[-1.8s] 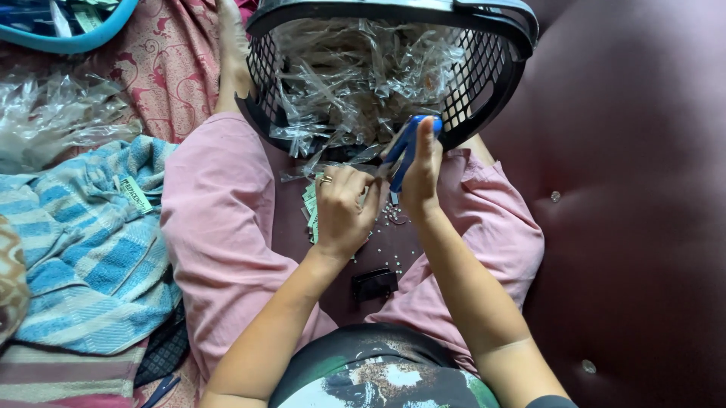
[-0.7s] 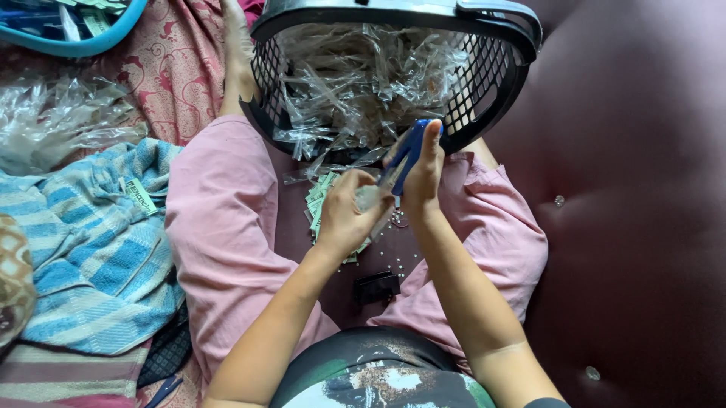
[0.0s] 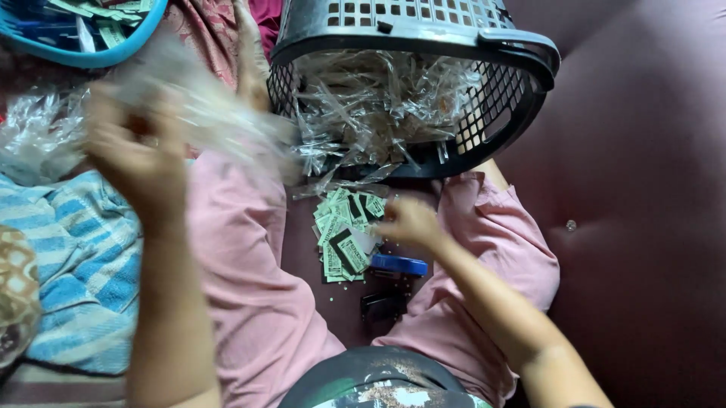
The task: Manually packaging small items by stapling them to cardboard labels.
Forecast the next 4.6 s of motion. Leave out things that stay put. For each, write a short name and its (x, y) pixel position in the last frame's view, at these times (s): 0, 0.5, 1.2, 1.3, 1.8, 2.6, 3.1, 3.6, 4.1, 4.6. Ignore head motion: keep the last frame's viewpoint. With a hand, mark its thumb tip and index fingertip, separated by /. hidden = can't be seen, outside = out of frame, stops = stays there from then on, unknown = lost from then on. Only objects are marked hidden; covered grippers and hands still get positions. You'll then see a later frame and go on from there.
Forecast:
bunch of clear packets with a label: (193, 108) (63, 152) (66, 143) (66, 143) (66, 143) hidden hidden hidden hidden hidden
bunch of narrow clear packets: hidden hidden hidden hidden hidden (390, 129) (378, 185) (390, 202) (385, 204) (378, 198)
left hand: (161, 85)/(153, 111) (27, 177)/(42, 192) (89, 184)/outside (114, 183)/(15, 165) (388, 199)/(386, 177) (368, 116)/(373, 105) (379, 161)/(358, 138) (377, 163)/(363, 128) (371, 172)/(385, 165) (387, 172)/(348, 131)
right hand: (369, 226)/(388, 225) (399, 73)/(403, 60) (376, 37)/(387, 39) (383, 44)/(394, 47) (406, 128)/(445, 101) (426, 139)/(439, 130) (383, 205)/(382, 202) (395, 219)/(388, 227) (382, 214)/(373, 215) (372, 212)/(369, 218)

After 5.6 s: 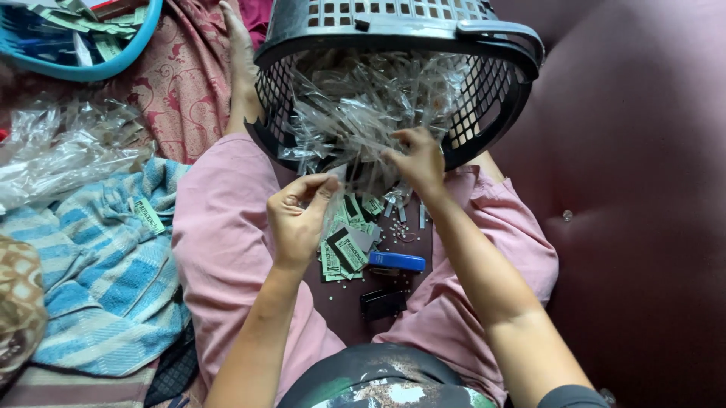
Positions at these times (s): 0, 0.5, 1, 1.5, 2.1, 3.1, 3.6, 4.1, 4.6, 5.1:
bunch of narrow clear packets: (334, 198) (369, 191) (358, 201) (370, 207) (365, 202) (395, 204) (361, 205) (372, 208) (360, 197) (356, 194)
left hand: (337, 177)/(337, 177) (380, 183)/(379, 184) (356, 179)/(361, 178) (371, 178)/(372, 180) (364, 184)/(367, 182) (402, 192)/(407, 191) (355, 177)/(360, 172) (376, 179)/(380, 178) (360, 177)/(361, 177) (355, 177)/(355, 180)
right hand: (384, 156)/(391, 137) (363, 166)/(365, 161) (379, 160)/(379, 158) (365, 176)/(365, 172) (418, 143)/(430, 143) (400, 159)/(406, 143) (369, 186)/(375, 156) (374, 171)/(373, 167) (438, 137)/(445, 133) (418, 139)/(422, 138)

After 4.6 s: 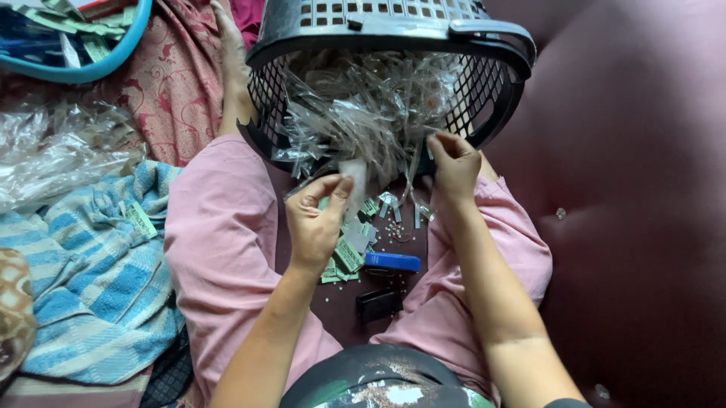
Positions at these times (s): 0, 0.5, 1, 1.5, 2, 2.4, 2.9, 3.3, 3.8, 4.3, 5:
bunch of narrow clear packets: (352, 198) (347, 195) (386, 200) (363, 216) (368, 215) (415, 205) (415, 215) (394, 247) (386, 242) (389, 225) (371, 222)
grey-backed cardboard label: hidden hidden hidden hidden hidden hidden hidden (346, 211) (356, 221) (347, 190) (362, 188)
left hand: (351, 178)/(352, 178) (346, 178)/(347, 181) (389, 194)/(392, 190) (361, 183)/(364, 185) (380, 182)/(384, 180) (347, 242)/(345, 227) (331, 236)/(325, 208) (347, 203)/(347, 187) (368, 219)/(365, 191) (349, 187)/(353, 190) (384, 198)/(377, 189)
right hand: (430, 136)/(436, 132) (410, 139)/(414, 138) (386, 158)/(392, 152) (364, 185)/(372, 161) (367, 181)/(370, 172) (424, 179)/(428, 174) (419, 187)/(421, 185) (395, 210)/(396, 210) (377, 209)/(380, 207) (393, 178)/(395, 177) (374, 192)/(379, 192)

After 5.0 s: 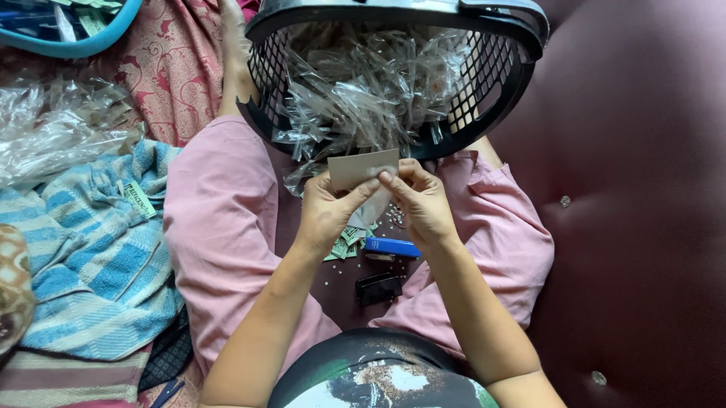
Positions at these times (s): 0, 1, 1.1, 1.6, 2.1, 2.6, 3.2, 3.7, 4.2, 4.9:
blue stapler: (392, 247) (407, 121) (393, 129) (388, 148) (386, 235) (401, 237) stops
black hole punch: (378, 289) (378, 289) (378, 289) (378, 289) (378, 289) (376, 311) (380, 193) (414, 178) (379, 292) (379, 292)
bunch of narrow clear packets: (372, 204) (370, 195) (369, 198) (377, 204) (350, 198) (349, 199) (357, 217) (352, 218) (352, 247) (350, 258)
grey-backed cardboard label: (363, 169) (360, 177) (359, 180) (365, 184) (330, 168) (331, 166) (345, 186) (350, 186) (346, 192) (359, 214)
left hand: (385, 179)/(379, 170) (368, 182)/(356, 193) (366, 181)/(355, 199) (380, 188)/(363, 193) (333, 163)/(332, 178) (315, 158)/(328, 180) (339, 175)/(341, 197) (334, 175)/(336, 196) (340, 192)/(335, 182) (352, 122)/(357, 112)
right hand: (376, 174)/(381, 174) (396, 99)/(394, 102) (384, 106)/(381, 122) (416, 108)/(396, 145) (380, 248)/(394, 224) (386, 323)/(386, 309) (378, 190)/(372, 170) (410, 188)/(415, 156) (389, 277)/(382, 270) (374, 131)/(377, 126)

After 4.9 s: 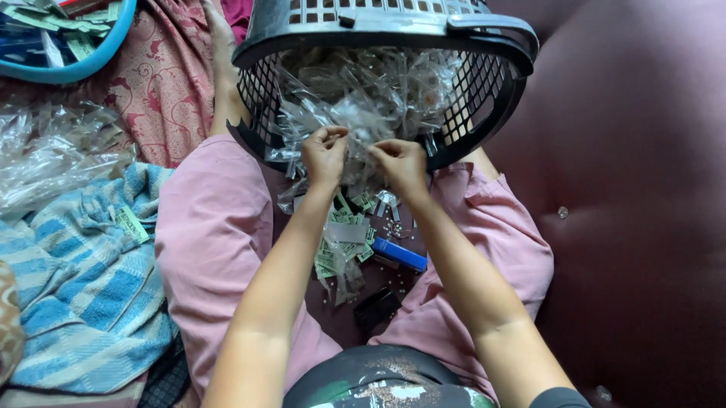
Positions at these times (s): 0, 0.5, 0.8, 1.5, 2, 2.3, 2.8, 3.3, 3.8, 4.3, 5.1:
bunch of narrow clear packets: (355, 153) (360, 162) (368, 189) (360, 189) (356, 195) (356, 191) (343, 200) (374, 206) (355, 210) (355, 217) (362, 213)
left hand: (345, 140)/(349, 131) (366, 161)/(370, 159) (383, 181)/(386, 183) (369, 189)/(337, 160) (357, 191)/(353, 172) (357, 183)/(359, 179) (344, 195)/(348, 194) (374, 214)/(376, 206) (357, 185)/(361, 184) (363, 190)/(362, 187) (366, 201)/(364, 197)
right hand: (367, 149)/(370, 143) (361, 178)/(362, 174) (374, 162)/(370, 155) (359, 165)/(359, 163) (364, 161)/(349, 158) (376, 151)/(373, 141) (369, 168)/(372, 168) (368, 160)/(366, 160) (352, 181)/(355, 171) (354, 178)/(354, 176) (394, 170)/(394, 171)

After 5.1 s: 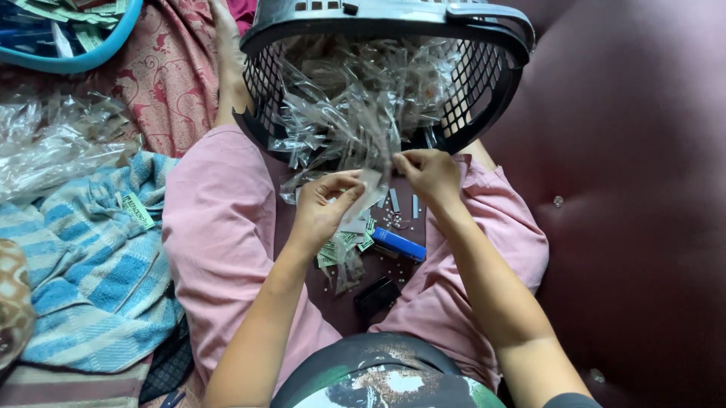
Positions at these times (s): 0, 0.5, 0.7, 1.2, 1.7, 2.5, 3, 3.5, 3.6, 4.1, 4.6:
bunch of narrow clear packets: (363, 198) (391, 193) (386, 205) (354, 188) (363, 198) (297, 203) (335, 201) (382, 192) (375, 206) (376, 228) (360, 188)
left hand: (368, 186)/(365, 183) (390, 199)/(392, 193) (392, 200)/(392, 196) (351, 170)/(355, 169) (367, 171)/(368, 171) (264, 158)/(266, 160) (343, 173)/(345, 167) (383, 198)/(383, 200) (382, 199)/(385, 199) (383, 221)/(381, 225) (360, 166)/(363, 166)
right hand: (394, 158)/(395, 160) (388, 161)/(384, 168) (401, 145)/(395, 128) (386, 155)/(385, 154) (365, 167)/(364, 163) (357, 170)/(368, 162) (362, 158)/(369, 146) (391, 148)/(388, 126) (414, 135)/(414, 108) (373, 156)/(370, 147) (355, 169)/(370, 143)

